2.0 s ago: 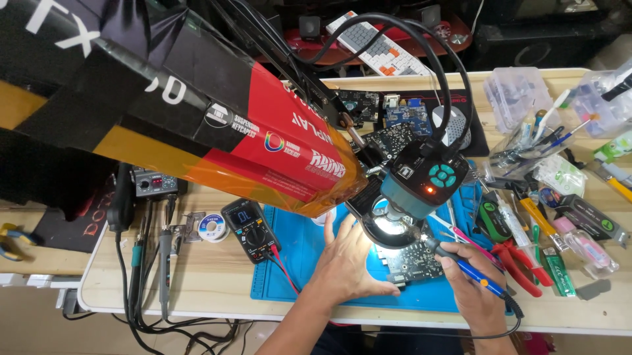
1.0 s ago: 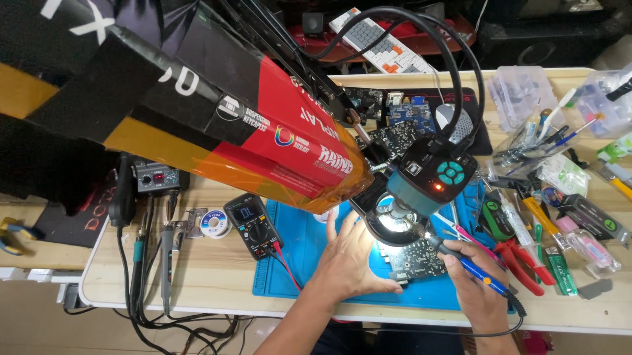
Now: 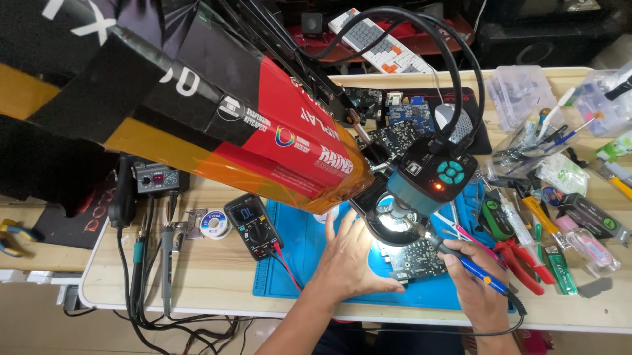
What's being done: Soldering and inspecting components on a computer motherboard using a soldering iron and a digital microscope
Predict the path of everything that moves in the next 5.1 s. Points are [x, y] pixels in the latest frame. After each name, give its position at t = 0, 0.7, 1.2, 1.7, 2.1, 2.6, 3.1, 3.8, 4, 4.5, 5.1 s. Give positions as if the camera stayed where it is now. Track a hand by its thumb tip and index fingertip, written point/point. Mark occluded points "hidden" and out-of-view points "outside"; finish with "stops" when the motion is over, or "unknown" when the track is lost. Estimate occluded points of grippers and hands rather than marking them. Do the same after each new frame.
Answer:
blue-handled soldering iron: [474, 269] [471, 270] [464, 268] [463, 269] [459, 268] stops
left hand: [402, 293]/[366, 250] [402, 291]/[366, 248] [403, 292]/[370, 227] [404, 292]/[365, 228] [404, 293]/[367, 224] [404, 292]/[367, 220] [403, 291]/[364, 229] [403, 292]/[366, 222] stops
right hand: [449, 256]/[445, 244] [447, 256]/[443, 244] [437, 258]/[434, 247] [432, 265]/[431, 258] [430, 266]/[428, 264] stops

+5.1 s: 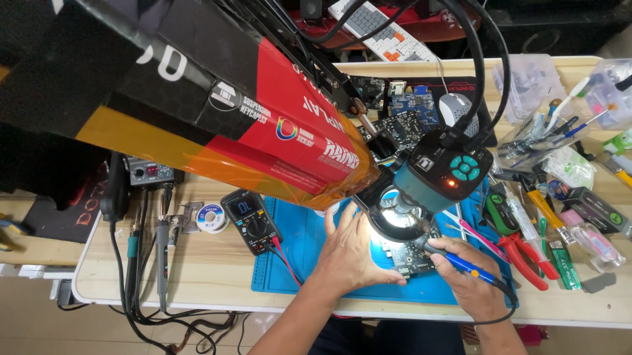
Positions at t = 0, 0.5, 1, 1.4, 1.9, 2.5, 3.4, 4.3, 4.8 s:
left hand: [405, 288]/[369, 218] [405, 286]/[367, 223] [406, 286]/[367, 224] [406, 285]/[367, 224] [405, 286]/[367, 224] [406, 286]/[367, 225] [406, 287]/[368, 219] [408, 286]/[376, 204] [408, 284]/[375, 208]

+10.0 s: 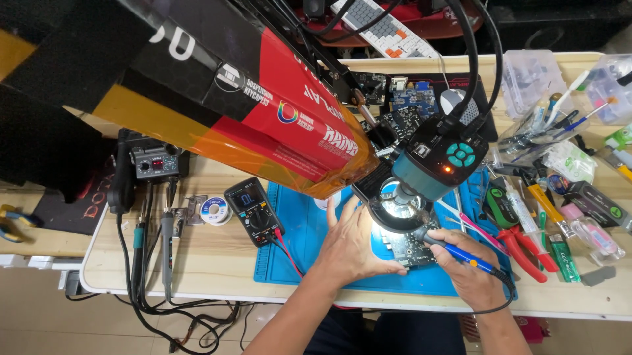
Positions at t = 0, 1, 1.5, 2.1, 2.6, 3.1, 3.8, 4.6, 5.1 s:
left hand: [407, 276]/[374, 208] [407, 276]/[378, 201] [407, 276]/[379, 199] [408, 276]/[377, 200] [407, 275]/[379, 200] [407, 276]/[378, 200] [407, 275]/[378, 199] [378, 252]/[367, 218] [342, 203]/[321, 181]
right hand: [432, 252]/[428, 249] [433, 252]/[427, 249] [432, 252]/[429, 251] [433, 252]/[428, 249] [432, 250]/[429, 246] [433, 253]/[429, 249] [432, 253]/[429, 249] [436, 239]/[428, 238] [440, 237]/[435, 232]

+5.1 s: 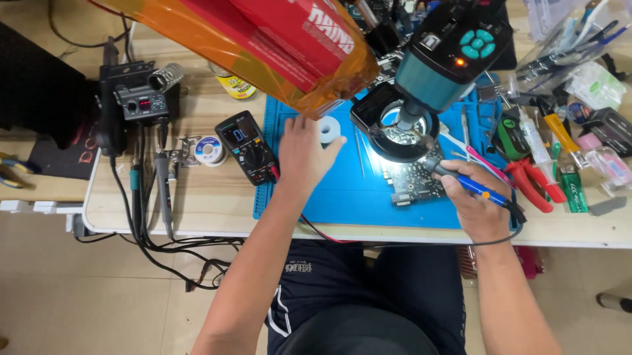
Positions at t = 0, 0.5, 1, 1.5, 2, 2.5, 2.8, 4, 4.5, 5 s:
blue-handled soldering iron: [472, 185] [485, 185] [476, 190] [473, 191] [470, 190] [471, 192] [482, 186] [482, 180] [481, 181] [473, 184]
small white desoldering wick spool: [327, 130] [383, 208] [414, 199] [416, 197] [395, 189] [394, 185] [365, 157] [364, 148] [370, 150] hidden
left hand: [342, 140]/[319, 117] [397, 215]/[396, 202] [430, 201]/[426, 191] [428, 204]/[426, 188] [407, 186]/[407, 188] [404, 183]/[406, 183] [369, 154]/[369, 154] [358, 144]/[356, 151] [371, 147]/[373, 144] [377, 150]/[375, 148]
right hand: [445, 171]/[440, 165] [464, 170]/[458, 150] [442, 186]/[444, 167] [440, 183]/[446, 171] [434, 186]/[442, 169] [444, 180]/[442, 168] [460, 172]/[456, 159] [455, 165]/[450, 158] [450, 166]/[443, 158] [440, 171]/[438, 164]

